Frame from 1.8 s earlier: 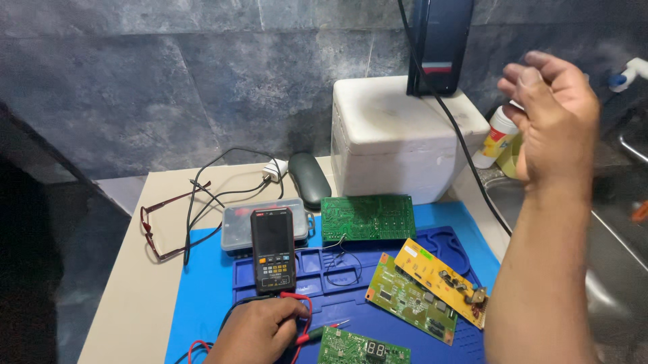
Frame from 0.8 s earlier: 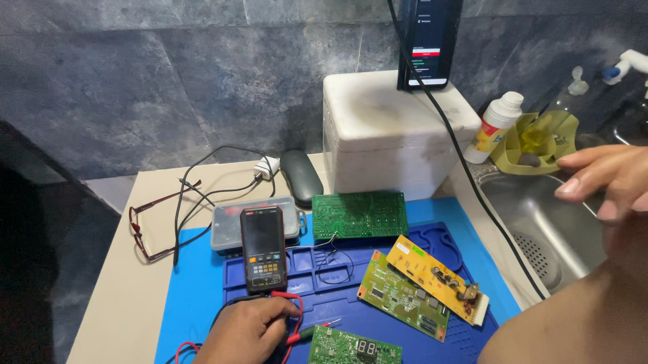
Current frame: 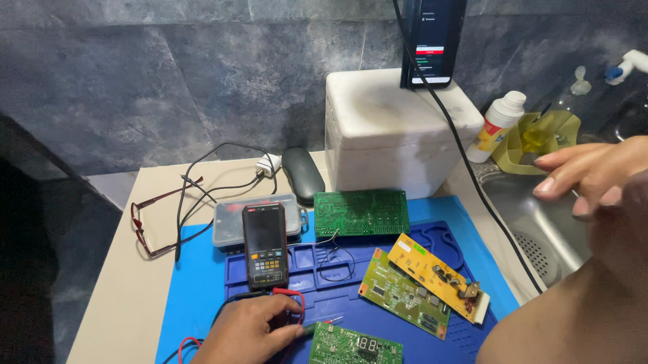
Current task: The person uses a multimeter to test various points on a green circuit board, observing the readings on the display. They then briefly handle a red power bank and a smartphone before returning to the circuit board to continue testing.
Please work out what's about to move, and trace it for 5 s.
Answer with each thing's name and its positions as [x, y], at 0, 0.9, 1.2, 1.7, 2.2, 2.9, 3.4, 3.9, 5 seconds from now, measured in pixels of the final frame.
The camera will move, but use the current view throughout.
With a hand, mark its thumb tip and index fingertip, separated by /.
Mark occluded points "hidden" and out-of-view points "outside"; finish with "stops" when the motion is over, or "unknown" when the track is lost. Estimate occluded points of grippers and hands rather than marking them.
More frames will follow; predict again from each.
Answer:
green circuit board with two-digit display and yellow capacitors: [356, 348] [356, 348] [356, 348] [356, 348] [351, 336] [318, 348] [314, 352] [313, 357] [312, 358]
left hand: [302, 331]/[300, 314] [290, 315]/[300, 312] [280, 319]/[293, 313] [287, 322]/[294, 317] [290, 323]/[299, 319] [309, 318]/[304, 283] [308, 315]/[306, 285] [309, 318]/[310, 288] [308, 316]/[309, 292]
right hand: [616, 187]/[587, 204] [366, 268]/[368, 261] [365, 318]/[362, 299] [355, 351]/[343, 323] [341, 337]/[330, 310] outside/[301, 354] outside/[302, 352] outside/[301, 358] outside/[303, 361]

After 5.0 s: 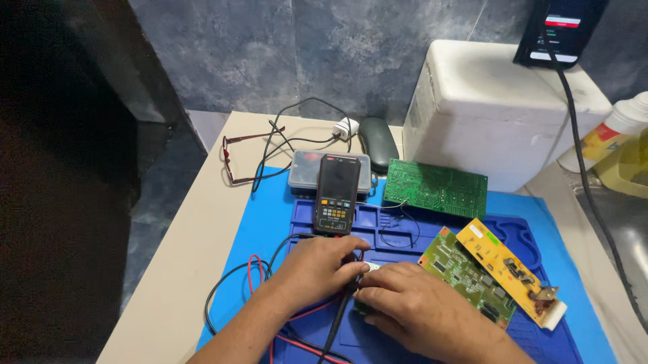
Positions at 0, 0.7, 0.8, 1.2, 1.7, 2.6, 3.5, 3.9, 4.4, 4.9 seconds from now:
black and red multimeter with test leads: [336, 194] [336, 194] [337, 192] [340, 187] [339, 179] [378, 224] [382, 240] [379, 238] [377, 232] [375, 226]
green circuit board with two-digit display and yellow capacitors: [371, 295] [372, 291] [374, 291] [377, 292] [377, 283] [400, 293] stops
left hand: [365, 266]/[368, 247] [350, 234]/[348, 217] [338, 222]/[332, 201] [359, 206]/[317, 164] [347, 202]/[326, 164] [359, 212]/[394, 225] [366, 221]/[405, 228] [364, 218]/[404, 227] [359, 213]/[388, 223] [358, 211]/[394, 224]
right hand: [364, 318]/[356, 301] [364, 317]/[358, 301] [363, 315]/[358, 301] [367, 315]/[359, 299] [365, 314]/[357, 293] [375, 287]/[371, 237] [401, 269]/[432, 197] [400, 268]/[428, 200] [388, 277]/[377, 235] [384, 287]/[362, 257]

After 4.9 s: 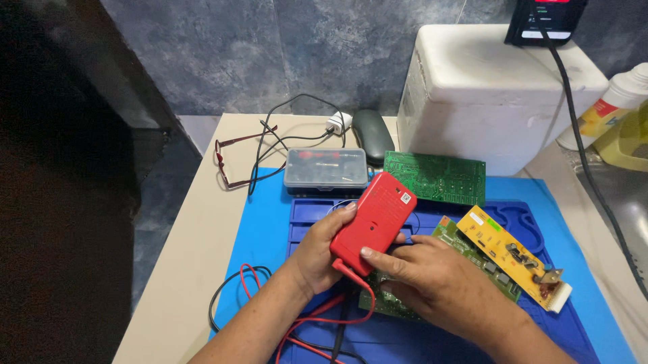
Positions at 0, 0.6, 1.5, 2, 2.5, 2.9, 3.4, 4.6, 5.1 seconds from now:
left hand: [355, 209]/[394, 218] [356, 208]/[388, 220] [358, 209]/[395, 214] [357, 209]/[393, 213] [357, 208]/[391, 217] [357, 206]/[393, 220] [356, 210]/[395, 219] [348, 204]/[388, 207] [345, 203]/[384, 199]
right hand: [387, 283]/[362, 255] [394, 271]/[378, 231] [400, 258]/[409, 196] [399, 264]/[401, 206] [392, 269]/[393, 215] [391, 274]/[377, 237] [385, 284]/[363, 256] [385, 286]/[366, 250] [385, 284]/[368, 249]

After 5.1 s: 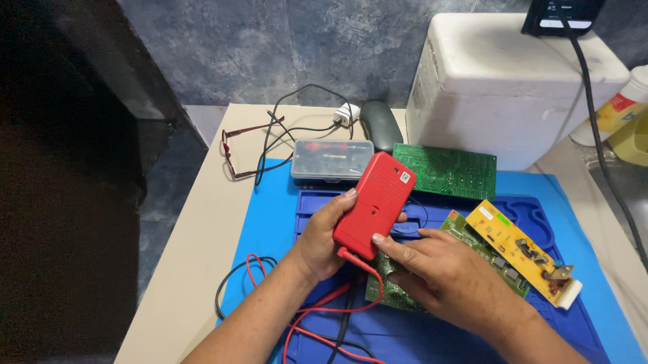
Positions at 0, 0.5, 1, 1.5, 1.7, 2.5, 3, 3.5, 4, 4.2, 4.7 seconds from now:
black and red multimeter with test leads: [375, 206] [372, 203] [370, 201] [362, 192] [345, 180] [345, 183] [332, 180] stops
green circuit board with two-digit display and yellow capacitors: [400, 286] [400, 286] [400, 286] [400, 286] [400, 286] [400, 286] [381, 299] [383, 289] [403, 274] [408, 270] [421, 275]
left hand: [354, 195]/[393, 192] [352, 191]/[388, 189] [349, 189]/[386, 187] [339, 182]/[379, 183] [349, 188]/[357, 170] [367, 197]/[321, 155] [358, 189]/[302, 154] [350, 185]/[302, 156] [367, 278]/[343, 271] [358, 271]/[342, 271] [374, 246]/[359, 230]
right hand: [393, 277]/[376, 242] [395, 276]/[378, 240] [395, 277]/[378, 239] [391, 279]/[380, 246] [390, 278]/[380, 243] [385, 259]/[378, 234] [368, 285]/[366, 274] [388, 297]/[378, 257] [406, 309]/[400, 246] [405, 307]/[404, 234] [442, 283]/[432, 244]

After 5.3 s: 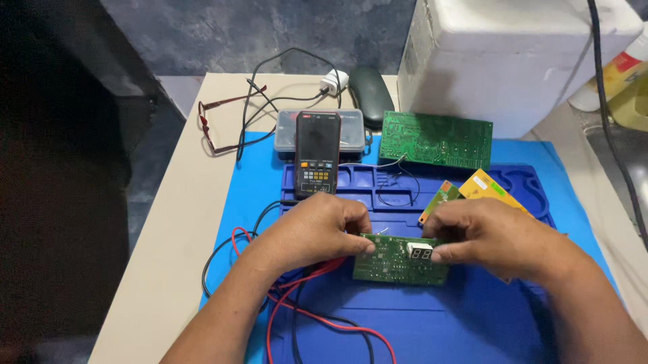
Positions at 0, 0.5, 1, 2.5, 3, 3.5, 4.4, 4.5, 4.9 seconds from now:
green circuit board with two-digit display and yellow capacitors: [401, 259] [399, 275] [402, 293] [396, 281] [379, 270] [412, 250] [410, 279] [409, 275] [404, 268]
left hand: [368, 251]/[363, 244] [358, 284]/[353, 272] [358, 318]/[345, 294] [351, 265]/[349, 259] [351, 242]/[351, 247] [396, 229]/[380, 197] [378, 281]/[376, 268] [378, 270]/[377, 264] [376, 262]/[372, 256]
right hand: [437, 260]/[433, 247] [444, 296]/[438, 281] [451, 333]/[405, 272] [431, 296]/[406, 250] [426, 289]/[400, 245] [429, 227]/[430, 203] [445, 313]/[446, 283] [443, 307]/[448, 281] [442, 299]/[443, 276]

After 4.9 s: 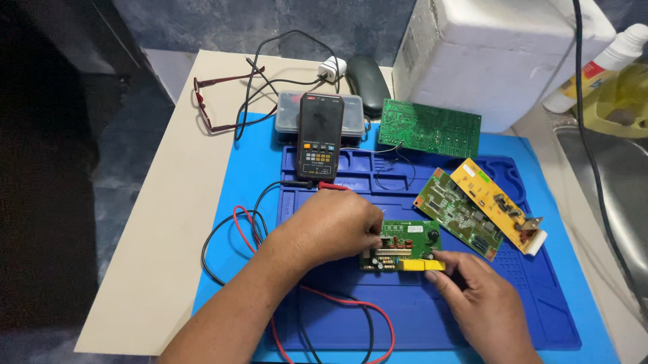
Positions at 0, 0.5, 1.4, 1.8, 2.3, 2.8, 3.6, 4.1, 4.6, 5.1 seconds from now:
left hand: [375, 241]/[370, 237] [371, 224]/[367, 216] [305, 147]/[289, 151] [308, 146]/[297, 151] [308, 146]/[300, 153] [308, 146]/[300, 154] [308, 146]/[301, 154] [307, 144]/[301, 151] [314, 146]/[303, 149] [315, 144]/[305, 149]
right hand: [432, 277]/[433, 257] [435, 234]/[429, 212] [416, 203]/[409, 192] [413, 207]/[406, 194] [410, 209]/[404, 197] [409, 210]/[403, 199] stops

